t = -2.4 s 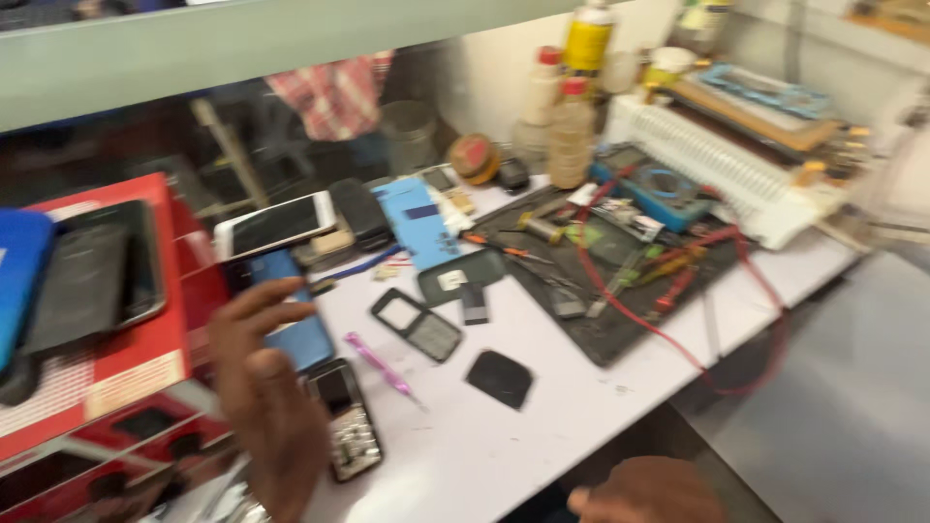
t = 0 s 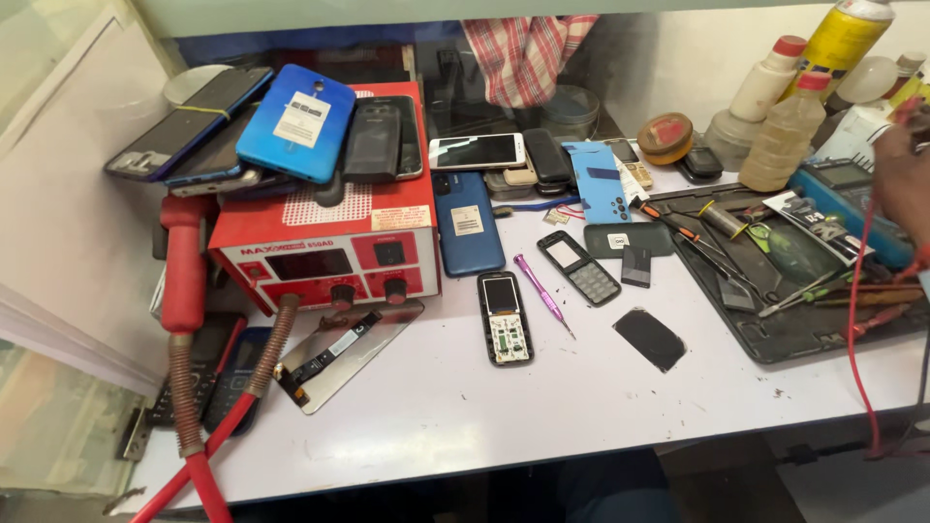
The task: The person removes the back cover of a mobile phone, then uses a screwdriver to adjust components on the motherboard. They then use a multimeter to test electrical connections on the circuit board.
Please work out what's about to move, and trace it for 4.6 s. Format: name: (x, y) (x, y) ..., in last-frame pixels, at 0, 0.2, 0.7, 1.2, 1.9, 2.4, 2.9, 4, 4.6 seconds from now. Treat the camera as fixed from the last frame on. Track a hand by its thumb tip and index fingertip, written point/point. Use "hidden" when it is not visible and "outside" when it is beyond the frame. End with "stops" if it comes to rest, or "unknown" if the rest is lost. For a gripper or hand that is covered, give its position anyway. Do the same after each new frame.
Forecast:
red multimeter probe: (904, 113) (817, 175) (529, 381) (501, 379) (491, 380) (479, 386) (470, 396) stops
black multimeter probe: hidden hidden (581, 399) (667, 352) (618, 271) (612, 307) (596, 334) (587, 339) (587, 341)
left hand: (596, 514)/(585, 491) (593, 506)/(582, 481) (552, 399)/(553, 395) (515, 378)/(489, 351) (511, 385)/(501, 353) (499, 409)/(494, 406) (491, 412)/(476, 402) (503, 405)/(492, 395) (499, 405)/(493, 394)
right hand: (834, 115)/(843, 128) (791, 199)/(791, 188) (574, 420)/(568, 411) (658, 345)/(662, 320) (572, 285)/(553, 271) (570, 322)/(561, 323) (561, 352)/(554, 347) (552, 359)/(539, 352) (550, 363)/(539, 356)

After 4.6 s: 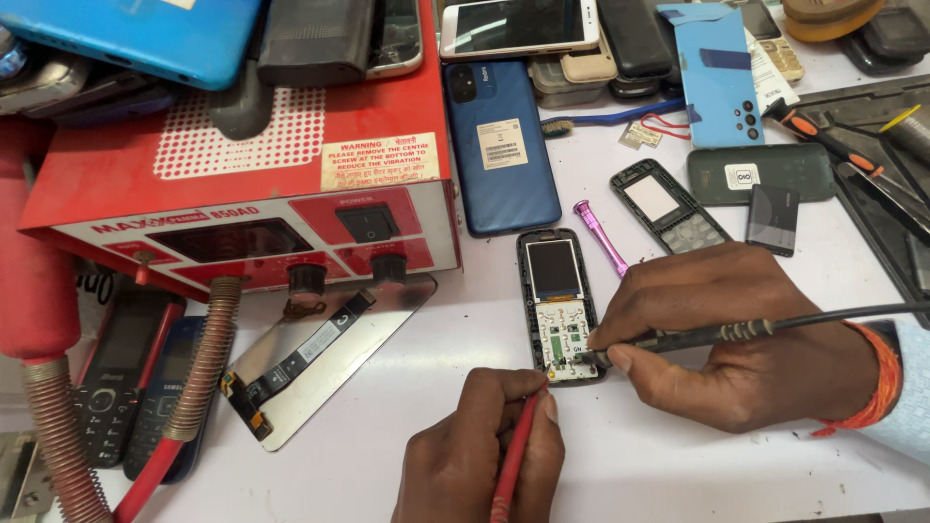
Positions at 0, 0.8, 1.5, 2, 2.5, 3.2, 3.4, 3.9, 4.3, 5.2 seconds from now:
black multimeter probe: (683, 338) (675, 350) (678, 331) (676, 334) (676, 329) (676, 332) (675, 325) (675, 300) (662, 292) (642, 305)
right hand: (622, 366)/(604, 350) (618, 378)/(598, 358) (629, 352)/(609, 336) (627, 357)/(607, 343) (626, 351)/(609, 337) (625, 353)/(609, 341) (621, 348)/(609, 335) (617, 321)/(605, 312) (610, 317)/(596, 300) (591, 328)/(569, 307)

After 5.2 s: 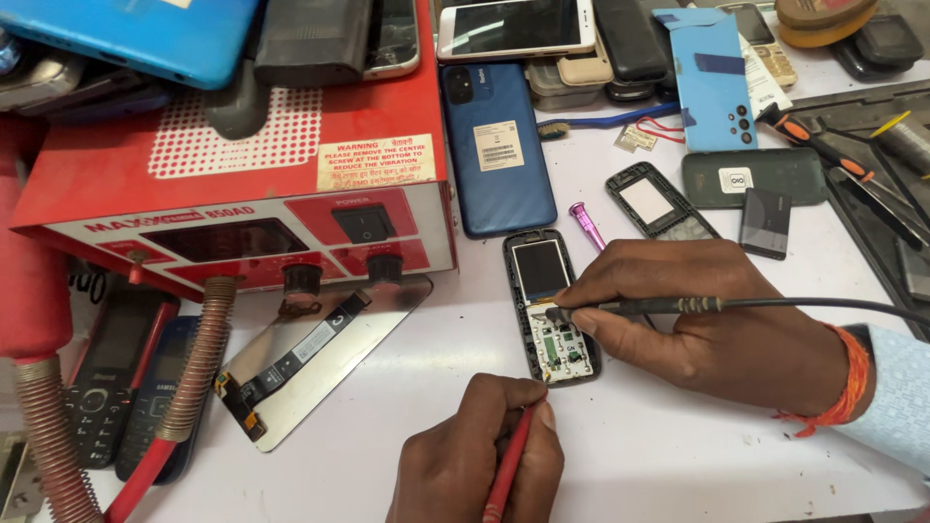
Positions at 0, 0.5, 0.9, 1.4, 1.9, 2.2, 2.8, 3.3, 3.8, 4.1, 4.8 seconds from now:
black multimeter probe: (636, 307) (650, 297) (675, 284) (674, 280) (687, 283) (695, 303) (683, 312) (687, 330) (669, 344) (673, 335) (681, 342)
right hand: (586, 330)/(564, 308) (601, 318)/(585, 305) (620, 303)/(611, 298) (623, 298)/(619, 291) (631, 302)/(624, 303) (639, 323)/(633, 324) (633, 334)/(628, 335) (640, 351)/(629, 351) (628, 368)/(614, 360) (624, 357)/(611, 348) (635, 366)/(623, 361)

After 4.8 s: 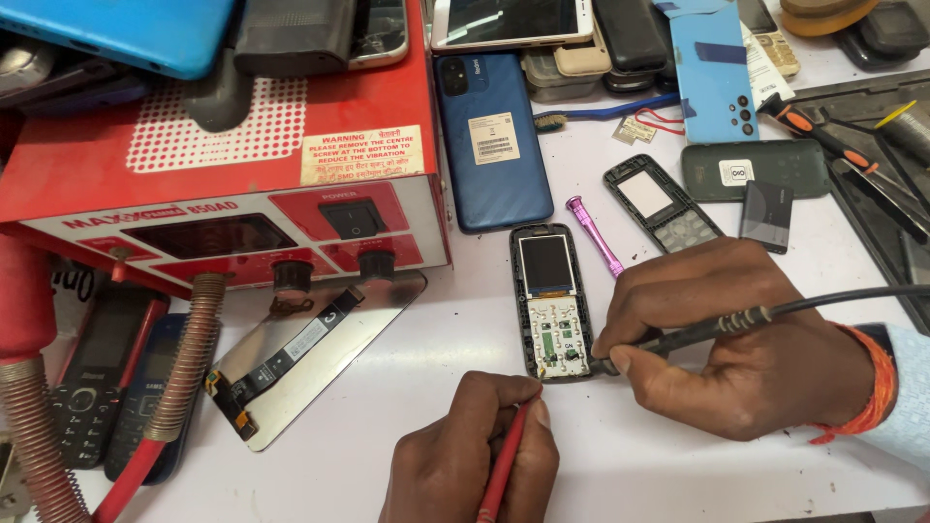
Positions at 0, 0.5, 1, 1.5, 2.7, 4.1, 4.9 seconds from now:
red multimeter probe: (504, 456) (505, 456) (505, 440) (504, 419) (489, 383) (474, 356) (457, 371)
black multimeter probe: (680, 338) (676, 325) (671, 313) (656, 291) (678, 307) (655, 334) (646, 351)
left hand: (533, 411)/(528, 399) (535, 411)/(526, 396) (537, 397)/(526, 380) (539, 381)/(524, 357) (501, 371)/(498, 346) (508, 354)/(495, 330) (480, 351)/(470, 348)
right hand: (634, 363)/(621, 357) (624, 351)/(614, 350) (621, 334)/(611, 328) (605, 315)/(596, 310) (600, 304)/(593, 280) (607, 329)/(583, 280) (604, 347)/(570, 314)

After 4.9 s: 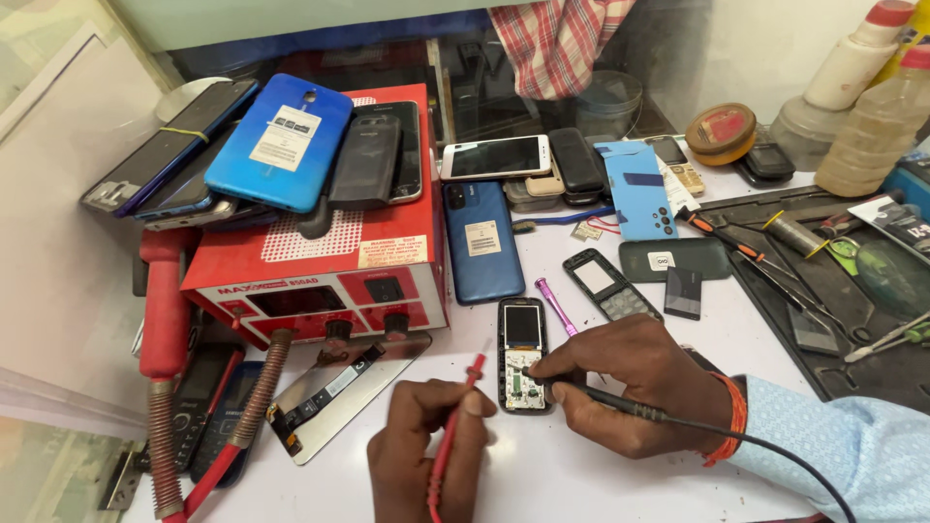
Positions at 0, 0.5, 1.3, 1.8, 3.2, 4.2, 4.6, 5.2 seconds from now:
red multimeter probe: (455, 417) (468, 413) (477, 428) (478, 430) (482, 456) stops
black multimeter probe: (599, 395) (628, 370) (578, 332) (573, 334) (570, 337) (573, 360) stops
left hand: (473, 400)/(466, 399) (484, 395)/(476, 398) (495, 402)/(485, 411) (496, 403)/(486, 410) (502, 436)/(489, 435) stops
right hand: (567, 392)/(540, 367) (581, 359)/(558, 332) (542, 350)/(537, 344) (538, 353)/(531, 346) (536, 355)/(529, 349) (540, 382)/(540, 381) stops

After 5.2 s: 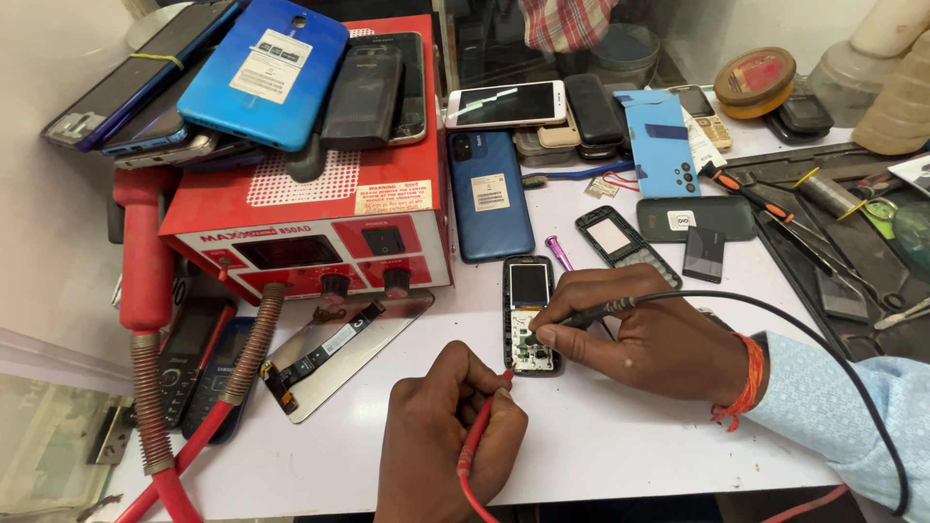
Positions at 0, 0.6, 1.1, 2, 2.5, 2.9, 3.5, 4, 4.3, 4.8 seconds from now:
red multimeter probe: (481, 418) (481, 420) (460, 421) (431, 384) (457, 387) (448, 385) (483, 389) stops
black multimeter probe: (583, 317) (583, 308) (571, 303) (553, 372) (584, 382) (495, 286) (565, 257) (562, 251) (566, 250) (562, 258)
left hand: (499, 399)/(489, 397) (502, 397)/(491, 395) (480, 400)/(472, 402) (445, 369)/(439, 343) (486, 368)/(484, 345) (478, 348)/(472, 331) (507, 359)/(486, 371) (510, 352)/(488, 370) stops
right hand: (547, 338)/(544, 339) (548, 328)/(543, 325) (538, 319)/(533, 308) (529, 409)/(507, 373) (606, 427)/(572, 346) (504, 273)/(494, 276) (559, 261)/(561, 265) stops

